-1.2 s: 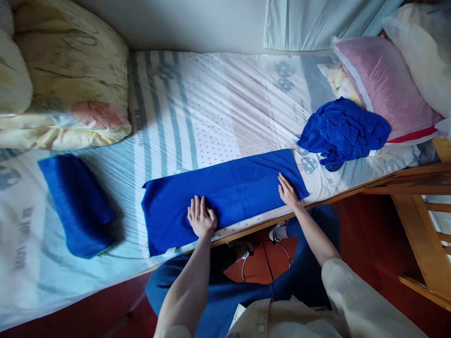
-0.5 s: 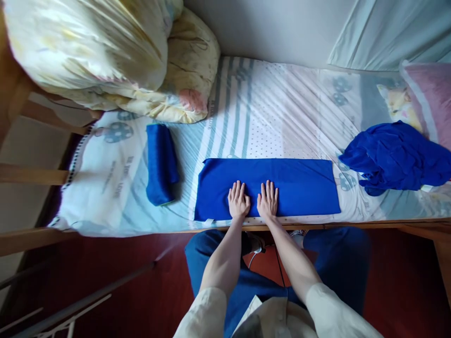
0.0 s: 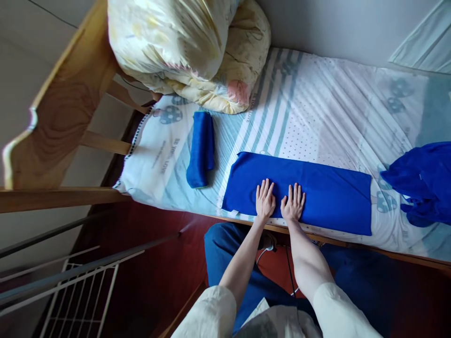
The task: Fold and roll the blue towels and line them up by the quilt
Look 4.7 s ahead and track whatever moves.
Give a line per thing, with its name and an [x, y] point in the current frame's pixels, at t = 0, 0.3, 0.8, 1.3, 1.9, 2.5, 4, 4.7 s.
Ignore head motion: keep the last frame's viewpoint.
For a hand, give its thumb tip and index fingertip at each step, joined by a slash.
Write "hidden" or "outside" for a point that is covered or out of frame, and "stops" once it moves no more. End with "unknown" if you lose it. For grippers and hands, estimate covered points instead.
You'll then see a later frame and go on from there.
left hand: [272, 194]/[275, 181] [281, 195]/[288, 184] [225, 184]/[231, 175] [235, 149]/[237, 143] [249, 161]/[244, 150] [250, 161]/[245, 150] [228, 190]/[223, 179] [220, 202]/[227, 187]

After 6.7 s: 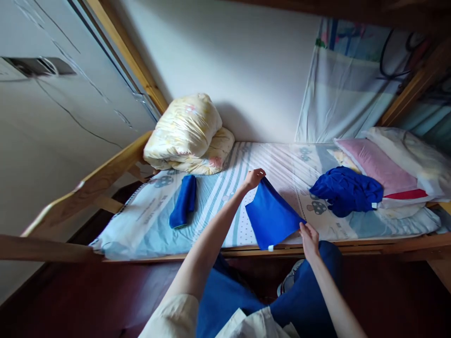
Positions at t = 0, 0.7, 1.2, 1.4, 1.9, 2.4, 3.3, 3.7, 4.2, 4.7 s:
blue towel: [271, 216] [281, 206] [278, 225] [275, 226] [268, 203] [266, 195] [266, 219] stops
left hand: [262, 175]/[265, 176] [239, 174]/[240, 171] [236, 191]/[234, 185] [234, 195]/[233, 188] [240, 174]/[237, 173] [235, 208]/[235, 206] [242, 239]/[236, 236] [246, 216]/[240, 216] [247, 196]/[241, 198] [247, 193]/[243, 192]

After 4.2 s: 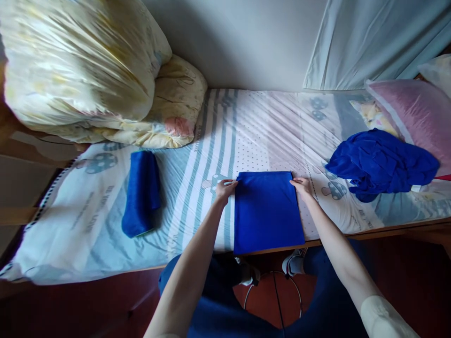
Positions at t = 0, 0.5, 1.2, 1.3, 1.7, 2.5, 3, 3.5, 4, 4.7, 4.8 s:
left hand: [240, 179]/[232, 181] [238, 175]/[233, 173] [239, 174]/[240, 173] [236, 172]/[238, 171] [250, 183]/[246, 171] [253, 215]/[247, 199] [251, 218]/[245, 203] [243, 177]/[236, 167] [239, 242]/[238, 226] [235, 243]/[235, 245] [237, 241]/[237, 244]
right hand: [288, 180]/[292, 180] [290, 172]/[291, 172] [287, 173]/[288, 173] [287, 170]/[288, 171] [274, 182]/[277, 168] [276, 210]/[280, 194] [286, 216]/[289, 200] [279, 175]/[283, 162] [302, 240]/[299, 225] [303, 234]/[305, 231] [303, 232]/[305, 230]

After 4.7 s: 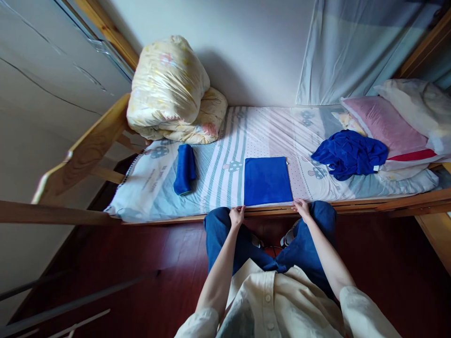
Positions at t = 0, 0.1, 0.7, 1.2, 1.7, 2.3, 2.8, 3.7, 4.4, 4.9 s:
left hand: [244, 205]/[244, 208] [245, 205]/[245, 208] [242, 205]/[241, 202] [243, 207]/[244, 203] [245, 195]/[245, 195] [243, 199]/[242, 200] [242, 198]/[242, 202] [249, 206]/[251, 199] [244, 204]/[251, 199] [242, 202]/[245, 199]
right hand: [293, 200]/[294, 200] [293, 199]/[295, 199] [291, 198]/[293, 198] [289, 200]/[289, 198] [287, 191]/[289, 191] [287, 195]/[288, 197] [289, 194]/[289, 198] [292, 200]/[289, 195] [291, 198]/[285, 195] [287, 198]/[285, 195]

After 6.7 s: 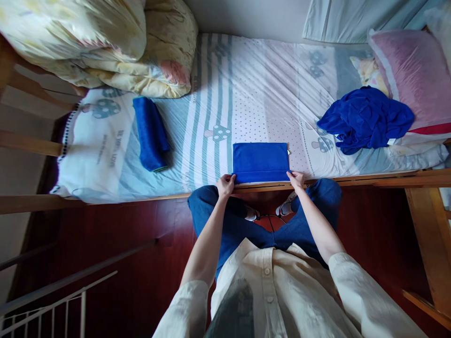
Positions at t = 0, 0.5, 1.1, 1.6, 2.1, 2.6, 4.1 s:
left hand: [234, 174]/[233, 177] [232, 174]/[229, 176] [240, 182]/[244, 171] [238, 182]/[245, 173] [234, 184]/[236, 179] [232, 178]/[231, 179] [240, 183]/[243, 170]
right hand: [287, 170]/[290, 178] [287, 170]/[289, 173] [282, 180]/[276, 169] [286, 175]/[277, 170] [286, 177]/[284, 173] [285, 169]/[288, 175] [285, 175]/[277, 167]

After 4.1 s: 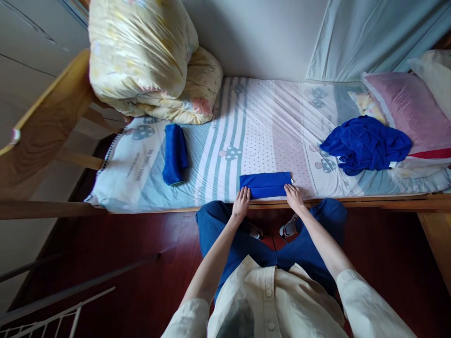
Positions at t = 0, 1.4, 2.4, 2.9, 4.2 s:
blue towel: [266, 185] [266, 188] [264, 187] [267, 185] [172, 121]
left hand: [246, 199]/[250, 187] [241, 186]/[240, 187] [234, 193]/[234, 191] [241, 188]/[239, 189] [194, 143]/[187, 138]
right hand: [289, 193]/[282, 185] [288, 183]/[288, 184] [270, 183]/[270, 174] [255, 193]/[252, 180] [147, 121]/[159, 114]

